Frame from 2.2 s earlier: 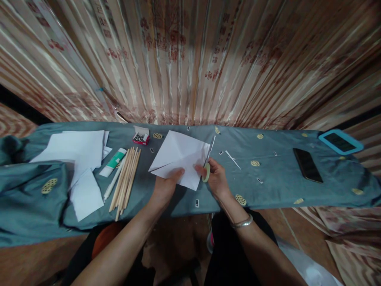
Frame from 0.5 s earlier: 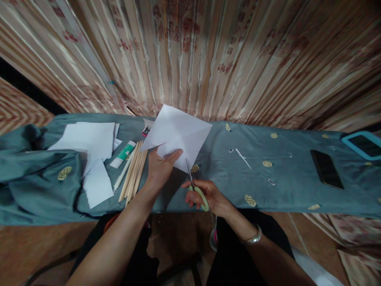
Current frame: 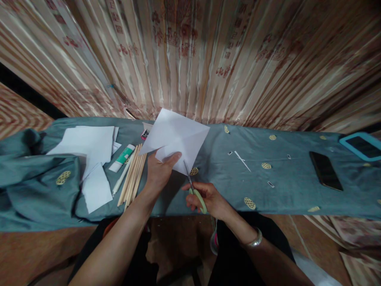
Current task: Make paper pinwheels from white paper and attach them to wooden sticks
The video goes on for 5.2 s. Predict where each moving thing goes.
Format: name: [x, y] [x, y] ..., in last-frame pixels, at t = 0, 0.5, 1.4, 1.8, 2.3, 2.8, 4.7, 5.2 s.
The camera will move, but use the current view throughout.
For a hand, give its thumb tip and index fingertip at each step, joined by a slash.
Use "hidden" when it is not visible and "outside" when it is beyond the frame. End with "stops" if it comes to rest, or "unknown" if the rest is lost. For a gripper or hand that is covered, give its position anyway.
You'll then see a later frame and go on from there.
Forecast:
square white paper with diagonal slits: [176, 139] [177, 139] [181, 142] [184, 144] [185, 146] [185, 148] [193, 169] [197, 157]
green-handled scissors: [193, 190] [194, 188] [196, 187] [197, 186] [197, 186] [197, 186] [238, 164] [230, 165]
left hand: [181, 152]/[175, 149] [181, 152]/[173, 147] [183, 156]/[174, 148] [186, 158]/[178, 149] [187, 161]/[180, 153] [188, 161]/[180, 148] [187, 183]/[183, 171] [182, 172]/[190, 168]
right hand: [184, 198]/[182, 193] [183, 198]/[185, 191] [185, 196]/[186, 190] [186, 196]/[186, 189] [185, 195]/[186, 188] [184, 193]/[186, 187] [227, 171]/[225, 162] [216, 166]/[216, 160]

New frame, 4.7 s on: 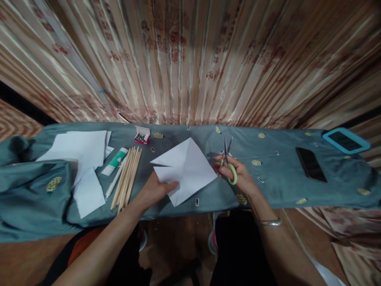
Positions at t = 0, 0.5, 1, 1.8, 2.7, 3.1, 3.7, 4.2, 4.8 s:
square white paper with diagonal slits: [185, 169] [188, 157] [174, 156] [166, 146] [167, 145] [166, 145] [166, 144] [168, 146] [173, 149]
green-handled scissors: [227, 162] [220, 164] [207, 167] [192, 190] [191, 189] stops
left hand: [179, 183]/[175, 171] [172, 172]/[181, 168] [182, 168]/[174, 155] [174, 160]/[164, 146] [175, 161]/[165, 148] [175, 159]/[166, 149] [175, 160]/[166, 150] [177, 161]/[167, 150] [179, 164]/[171, 156]
right hand: [216, 170]/[215, 161] [206, 165]/[207, 159] [193, 168]/[195, 164] [184, 199]/[181, 196] [184, 199]/[180, 196] [184, 199]/[181, 195] [182, 200]/[181, 194] stops

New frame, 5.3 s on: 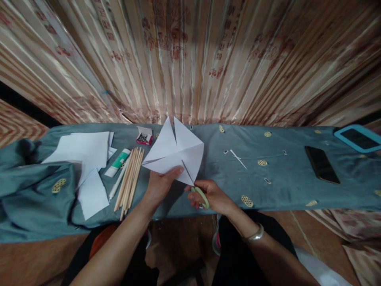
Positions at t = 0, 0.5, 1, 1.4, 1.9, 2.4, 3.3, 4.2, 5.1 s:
square white paper with diagonal slits: [176, 151] [177, 152] [177, 153] [179, 154] [177, 153] [166, 148] [190, 165] [164, 145] [172, 146]
green-handled scissors: [195, 188] [194, 187] [196, 186] [197, 186] [196, 187] [202, 196] [225, 167] [195, 194] [195, 189]
left hand: [183, 167]/[175, 160] [184, 169]/[177, 161] [185, 168]/[179, 163] [186, 170]/[180, 164] [185, 169]/[178, 162] [176, 162]/[167, 149] unknown
right hand: [184, 199]/[185, 194] [183, 196]/[184, 193] [184, 195]/[186, 192] [184, 194]/[187, 194] [183, 195]/[186, 193] [195, 210]/[197, 204] [209, 173]/[210, 168] [185, 200]/[183, 197] [185, 195]/[185, 196]

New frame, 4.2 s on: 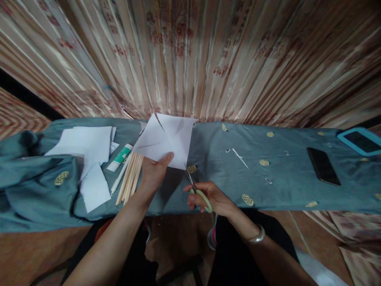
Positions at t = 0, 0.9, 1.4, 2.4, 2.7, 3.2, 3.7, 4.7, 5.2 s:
square white paper with diagonal slits: [167, 141] [174, 143] [173, 143] [176, 144] [177, 145] [179, 146] [181, 148] [183, 152] [183, 151]
left hand: [175, 151]/[166, 141] [181, 155]/[176, 149] [180, 156]/[174, 151] [181, 158]/[176, 153] [183, 159]/[177, 153] [184, 160]/[177, 152] [186, 162]/[180, 156] [187, 165]/[181, 159] [186, 165]/[181, 161]

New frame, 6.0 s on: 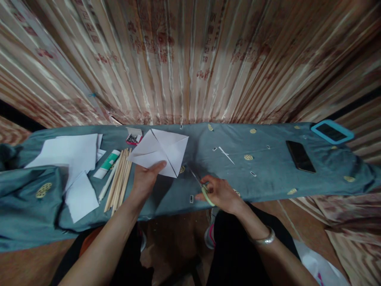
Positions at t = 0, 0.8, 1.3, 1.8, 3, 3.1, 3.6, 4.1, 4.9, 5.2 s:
square white paper with diagonal slits: [161, 151] [179, 170] stops
green-handled scissors: [202, 188] [232, 161] [221, 156] [233, 163] stops
green and white glue stick: [110, 160] [110, 160] [108, 162] [125, 161] [194, 157] [195, 157] [194, 157] [191, 159] [186, 160] [184, 161]
white glue stick cap: [100, 173] [100, 173] [99, 175] [112, 179] [135, 170] stops
left hand: [168, 162]/[160, 153] [165, 181]/[151, 159] [106, 172]/[101, 164] [120, 176]/[121, 168] [155, 169]/[159, 159] [166, 175]/[172, 168] [185, 191]/[185, 176] stops
right hand: [195, 195]/[200, 185] [232, 164]/[237, 160] [216, 162]/[218, 159] [183, 174]/[181, 167] [192, 157]/[190, 156] [193, 158]/[192, 154] [185, 159]/[188, 158] [181, 163]/[184, 163] [177, 166]/[181, 164] [176, 168]/[178, 165]

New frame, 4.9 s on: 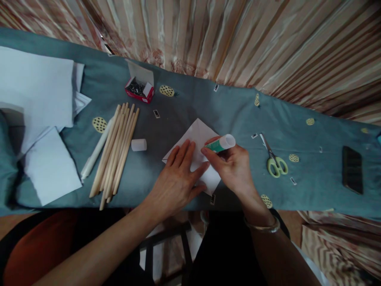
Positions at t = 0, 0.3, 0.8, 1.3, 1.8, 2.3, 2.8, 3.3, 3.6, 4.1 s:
green and white glue stick: [219, 145] [216, 146] [215, 150] [219, 150] [224, 147] [223, 143] [216, 145] [216, 147] [252, 139] [257, 149]
left hand: [202, 187]/[207, 165] [202, 186]/[208, 164] [202, 186]/[207, 164] [201, 186]/[207, 165] [202, 187]/[208, 164] [202, 187]/[208, 164] [202, 187]/[207, 165] [201, 186]/[207, 163] [202, 186]/[208, 164] [169, 162]/[174, 137]
right hand: [203, 150]/[206, 146] [200, 152]/[203, 148] [200, 156]/[201, 152] [203, 157]/[205, 152] [207, 153]/[209, 149] [206, 149]/[208, 145] [201, 151]/[203, 147] [202, 153]/[204, 152] [252, 131]/[239, 137] [270, 135]/[242, 141]

